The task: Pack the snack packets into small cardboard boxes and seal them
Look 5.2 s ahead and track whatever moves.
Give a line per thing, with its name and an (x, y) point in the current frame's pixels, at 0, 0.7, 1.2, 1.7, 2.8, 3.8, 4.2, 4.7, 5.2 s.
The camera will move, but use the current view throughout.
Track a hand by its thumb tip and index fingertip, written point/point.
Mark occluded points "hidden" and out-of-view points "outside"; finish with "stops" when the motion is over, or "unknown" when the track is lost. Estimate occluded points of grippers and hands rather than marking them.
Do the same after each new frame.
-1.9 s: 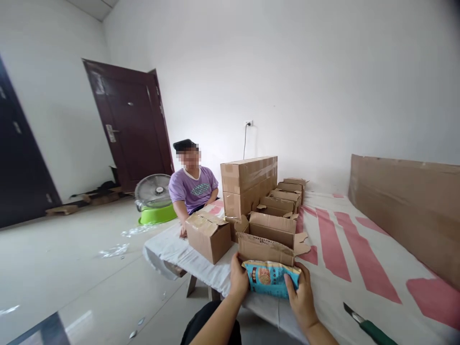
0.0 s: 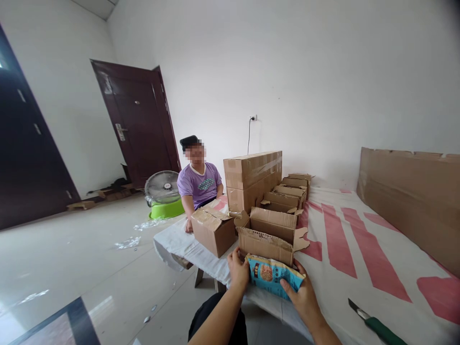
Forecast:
left hand: (246, 256)/(239, 247) (248, 249)/(254, 259) stops
right hand: (284, 277)/(292, 259) (285, 277)/(292, 261) (285, 278)/(292, 262) (286, 277)/(292, 263) (286, 277)/(291, 264) (287, 276)/(295, 265) (287, 275)/(294, 266) (288, 274)/(290, 270) (285, 277)/(288, 269)

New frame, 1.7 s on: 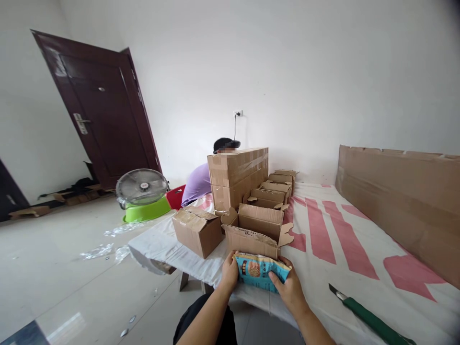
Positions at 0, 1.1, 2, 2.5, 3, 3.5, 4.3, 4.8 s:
blue snack packet: (262, 271) (262, 271) (262, 271) (265, 272) (265, 271) (257, 266) (258, 262) (264, 255)
small open cardboard box: (256, 232) (257, 233) (258, 232) (261, 229) (261, 230) (261, 230) (261, 228) (265, 223)

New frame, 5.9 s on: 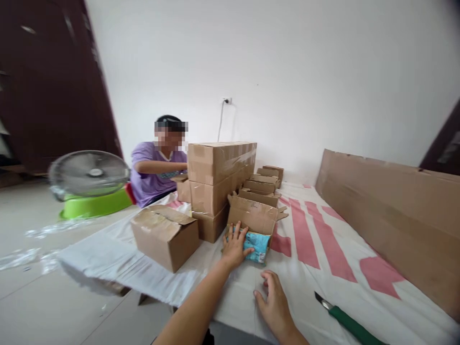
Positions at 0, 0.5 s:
left hand: (250, 247)/(248, 228) (266, 246)/(261, 227)
right hand: (260, 291)/(260, 274) (248, 295)/(258, 272)

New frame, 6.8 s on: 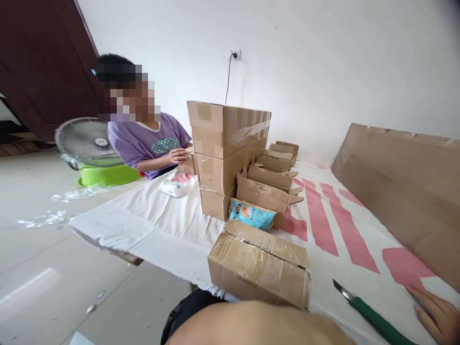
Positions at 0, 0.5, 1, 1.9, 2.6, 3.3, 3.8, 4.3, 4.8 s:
small taped cardboard box: (260, 266) (260, 266) (284, 279) (285, 280) (284, 279) (283, 270) (281, 270) (286, 274) (283, 276)
green utility knife: (371, 315) (371, 315) (366, 301) (296, 244) (356, 290) (336, 263) (341, 269) (330, 247) (278, 237)

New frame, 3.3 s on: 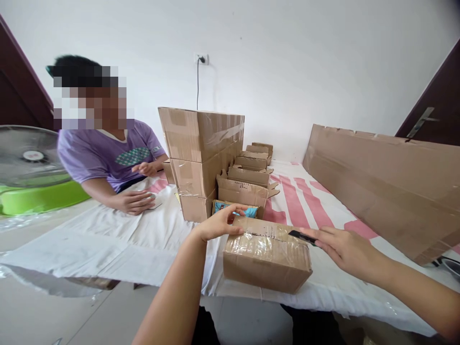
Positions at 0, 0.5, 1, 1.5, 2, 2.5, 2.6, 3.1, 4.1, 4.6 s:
green utility knife: (309, 240) (313, 243) (302, 227) (260, 227) (295, 237) (324, 245) (325, 247) (326, 251) stops
left hand: (243, 232)/(247, 212) (244, 232)/(246, 217) (240, 227)/(239, 217) (236, 230)/(240, 218) (239, 232)/(246, 219) (242, 231)/(244, 225) (245, 228)/(245, 227) (242, 226)/(245, 228) (242, 225)/(245, 224) (242, 225)/(244, 223)
right hand: (320, 239)/(299, 230) (332, 241)/(307, 243) (328, 225)/(295, 225) (269, 231)/(252, 228) (340, 234)/(309, 231) (337, 248)/(322, 244) (335, 250)/(319, 247) (284, 212)/(280, 211) (254, 225)/(249, 227) (262, 216)/(258, 216)

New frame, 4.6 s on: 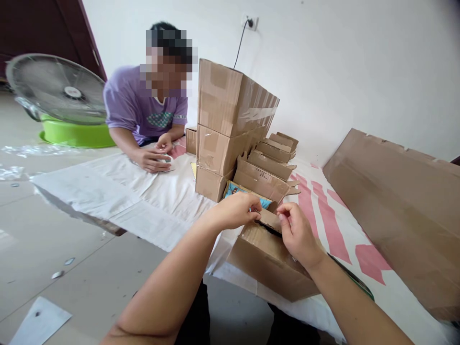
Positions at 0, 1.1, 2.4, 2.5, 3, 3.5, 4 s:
small taped cardboard box: (273, 255) (273, 260) (270, 265) (270, 265) (269, 262) stops
left hand: (256, 216)/(259, 214) (258, 234)/(272, 215) (263, 226)/(272, 214) (265, 226)/(272, 216) (265, 221)/(271, 214) stops
right hand: (282, 214)/(277, 213) (288, 237)/(281, 235) (274, 224)/(272, 227) (273, 227)/(271, 229) (271, 221)/(272, 227) (269, 225)/(271, 232) (269, 230)/(269, 232)

